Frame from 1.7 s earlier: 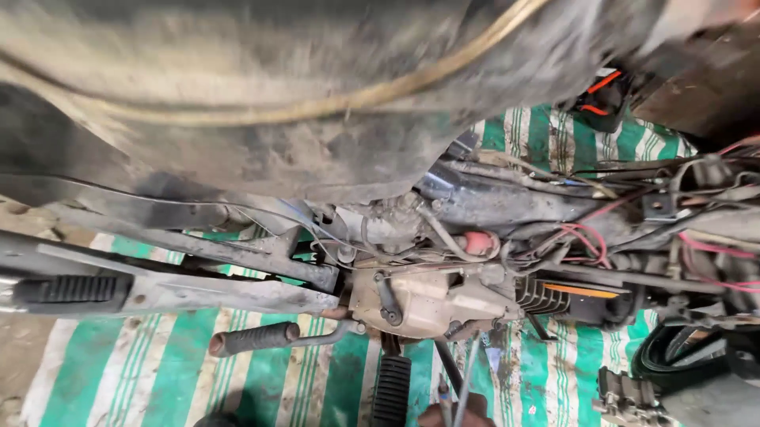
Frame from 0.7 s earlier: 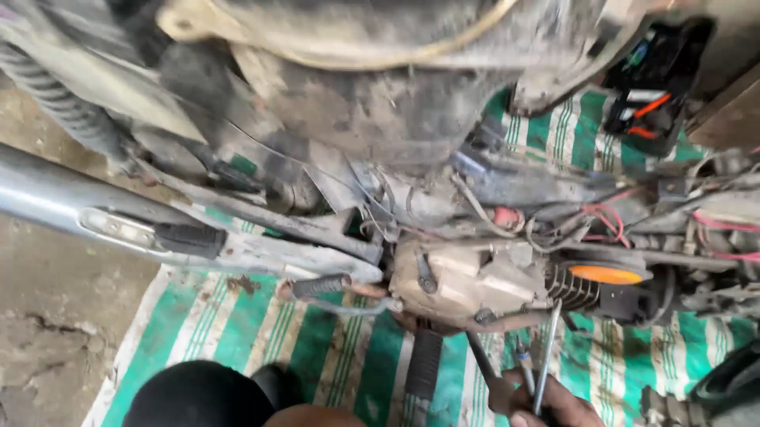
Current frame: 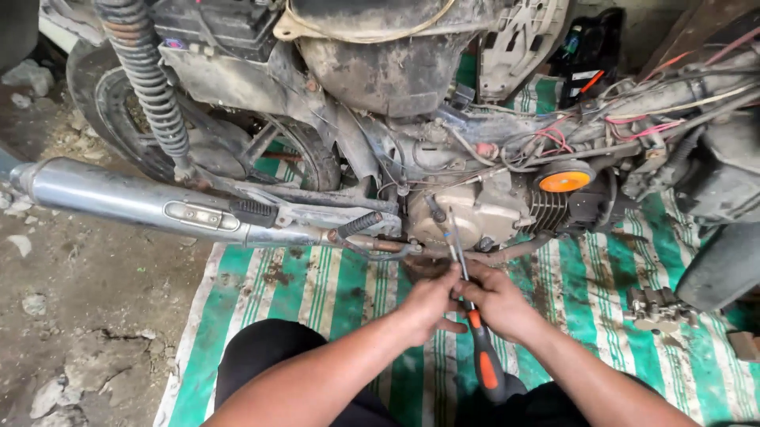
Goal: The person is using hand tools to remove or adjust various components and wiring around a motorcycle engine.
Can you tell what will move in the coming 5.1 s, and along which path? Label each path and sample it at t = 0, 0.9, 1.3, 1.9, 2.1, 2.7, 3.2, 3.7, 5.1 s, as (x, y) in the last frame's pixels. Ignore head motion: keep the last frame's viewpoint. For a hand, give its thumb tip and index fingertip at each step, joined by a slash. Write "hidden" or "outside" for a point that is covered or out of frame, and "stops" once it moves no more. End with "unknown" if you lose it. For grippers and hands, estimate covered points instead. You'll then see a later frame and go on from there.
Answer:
long screwdriver with orange and black handle: (470, 302) (492, 232) (441, 198) (420, 193) (424, 199) (519, 247) (513, 251) (495, 255) (488, 263)
gray-handled pointed tool with blue band: (455, 261) (406, 195) (391, 183) (376, 177) (379, 177) (389, 166) (381, 153) (400, 169) (421, 212)
left hand: (453, 260)/(460, 275) (403, 180)/(415, 180) (391, 170)/(389, 159) (379, 165)/(370, 155) (382, 169)/(377, 152) (387, 168)/(390, 147) (378, 167)/(380, 137) (396, 171)/(401, 157) (421, 202)/(430, 193)
right hand: (460, 282)/(452, 278) (481, 223)/(476, 212) (443, 197)/(448, 173) (411, 191)/(399, 197) (423, 190)/(410, 195) (515, 245)/(503, 232) (508, 250)/(497, 239) (491, 249)/(479, 246) (488, 262)/(472, 256)

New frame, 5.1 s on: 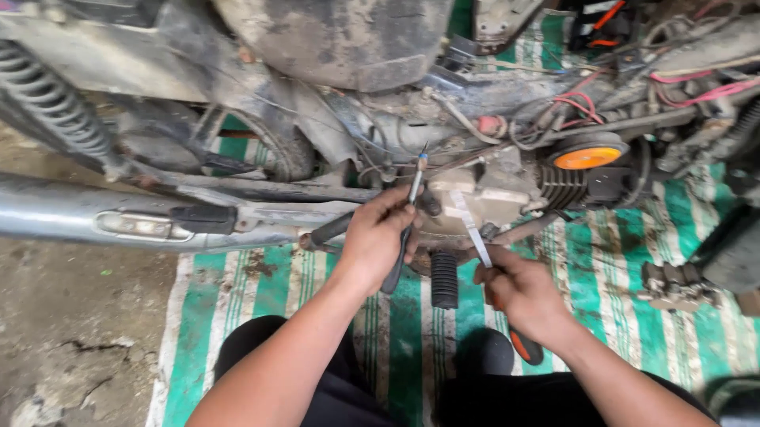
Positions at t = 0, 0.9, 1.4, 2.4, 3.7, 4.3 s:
long screwdriver with orange and black handle: (492, 273) (549, 202) (554, 201) (538, 236) (527, 228) (522, 208)
gray-handled pointed tool with blue band: (407, 217) (424, 228) (421, 230) (405, 230) (397, 238) (394, 232)
left hand: (406, 206)/(417, 191) (432, 232)/(434, 213) (431, 232)/(431, 218) (435, 218)/(429, 235) (426, 235)/(419, 230) (423, 231)/(417, 225)
right hand: (492, 272)/(472, 264) (548, 210)/(548, 172) (545, 222)/(549, 190) (532, 238)/(526, 227) (525, 224)/(519, 213) (530, 191)/(521, 193)

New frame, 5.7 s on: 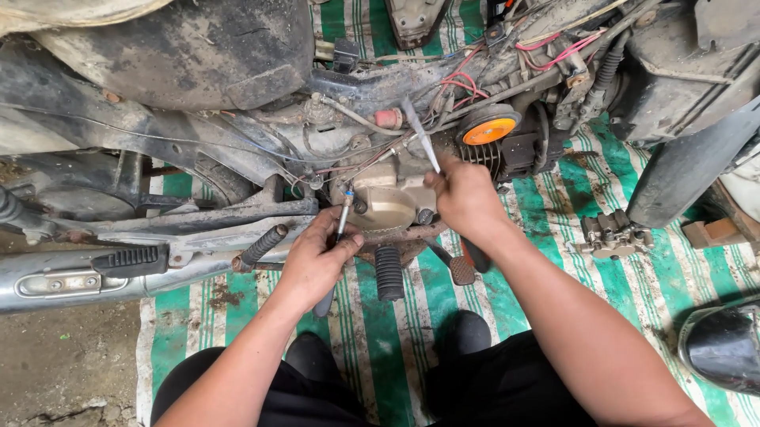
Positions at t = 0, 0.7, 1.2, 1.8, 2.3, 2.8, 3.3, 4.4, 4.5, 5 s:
long screwdriver with orange and black handle: (442, 180) (452, 203) (434, 193) (444, 200) (440, 163) (470, 208) (453, 205) (444, 190) (438, 202) (461, 171)
left hand: (352, 240)/(343, 215) (347, 236)/(341, 213) (351, 236)/(344, 215) (354, 237)/(352, 218) (341, 233)/(339, 217) (353, 229)/(353, 213) (354, 232)/(353, 220) (358, 228)/(359, 228) (359, 228)/(357, 227) (352, 234)/(352, 228)
right hand: (429, 173)/(430, 171) (446, 195)/(441, 193) (438, 174)/(437, 164) (434, 196)/(435, 185) (436, 158)/(437, 139) (468, 211)/(460, 188) (454, 213)/(444, 190) (444, 197)/(439, 159) (442, 199)/(437, 166) (460, 163)/(457, 133)

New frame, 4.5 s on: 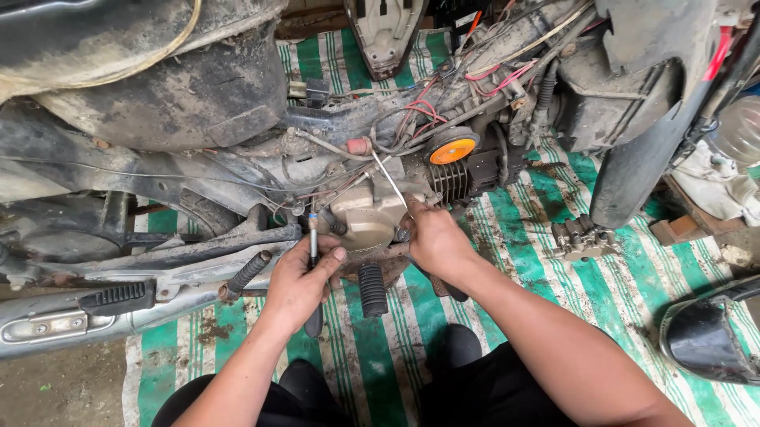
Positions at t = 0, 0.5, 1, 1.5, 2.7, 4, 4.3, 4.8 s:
long screwdriver with orange and black handle: (413, 221) (431, 191) (444, 173) (429, 188) (487, 214) (500, 180) (498, 172) (490, 200)
gray-handled pointed tool with blue band: (313, 263) (310, 269) (311, 266) (314, 265) (335, 259) (339, 270) stops
left hand: (341, 251)/(340, 251) (336, 257)/(335, 252) (335, 256)/(336, 253) (338, 254)/(340, 254) (356, 249)/(356, 235) (359, 257)/(360, 259) stops
right hand: (416, 217)/(409, 188) (428, 183)/(424, 157) (441, 169)/(433, 161) (428, 188)/(417, 183) (482, 209)/(474, 192) (500, 165)/(485, 154) (501, 149)/(484, 143) (488, 182)/(475, 173)

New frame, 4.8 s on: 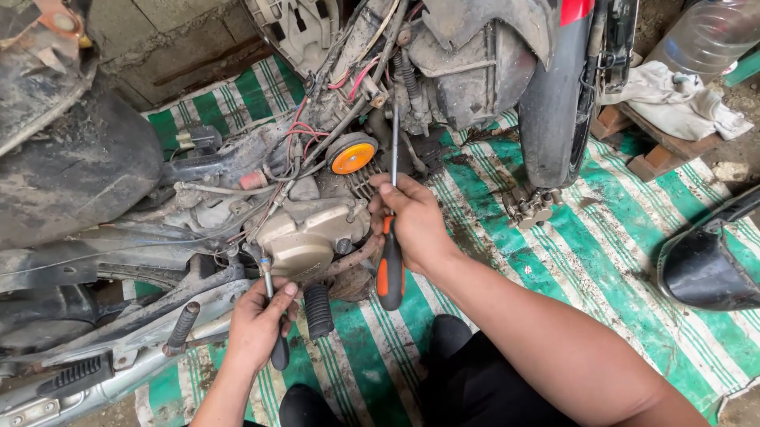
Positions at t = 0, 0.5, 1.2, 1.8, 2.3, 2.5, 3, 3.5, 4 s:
long screwdriver with orange and black handle: (392, 204) (402, 199) (383, 182) (377, 172) (376, 200) (371, 227) (419, 242) (485, 183) (400, 252)
gray-handled pointed tool with blue band: (272, 302) (277, 301) (276, 304) (272, 309) (278, 307) (279, 305) (279, 314) (299, 307) (296, 305)
left hand: (289, 288)/(293, 287) (295, 285)/(297, 284) (296, 288)/(299, 289) (292, 294)/(296, 295) (297, 290)/(302, 294) (299, 291)/(304, 291) (301, 302)/(306, 301) (323, 298)/(326, 295) (309, 293)/(304, 266)
right hand: (385, 187)/(372, 181) (393, 182)/(381, 174) (374, 159)/(365, 151) (370, 147)/(363, 137) (364, 197)/(354, 191) (364, 227)/(356, 230) (418, 256)/(420, 250) (476, 178)/(464, 174) (405, 267)/(392, 262)

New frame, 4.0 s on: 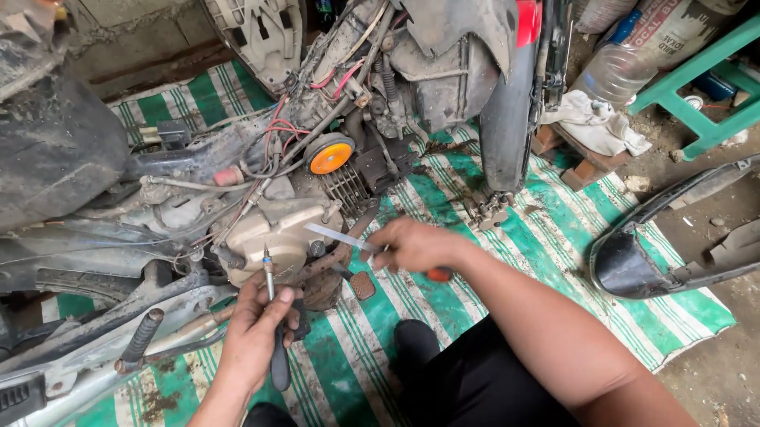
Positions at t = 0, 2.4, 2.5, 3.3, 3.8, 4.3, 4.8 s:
long screwdriver with orange and black handle: (378, 249) (234, 349) (233, 345) (276, 280) (273, 291) (285, 277) (288, 285)
gray-handled pointed tool with blue band: (273, 311) (219, 349) (219, 351) (169, 323) (114, 275) (102, 302) (238, 352)
left hand: (287, 296)/(279, 270) (204, 302)/(236, 325) (196, 300)/(230, 319) (173, 320)/(158, 270) (110, 266)/(92, 238) (110, 289)/(100, 269) (235, 322)/(241, 293)
right hand: (384, 262)/(370, 259) (231, 390)/(220, 368) (283, 335)/(279, 322) (292, 307)/(290, 299) (294, 319)/(289, 309) (305, 307)/(303, 302) (315, 321)/(299, 289)

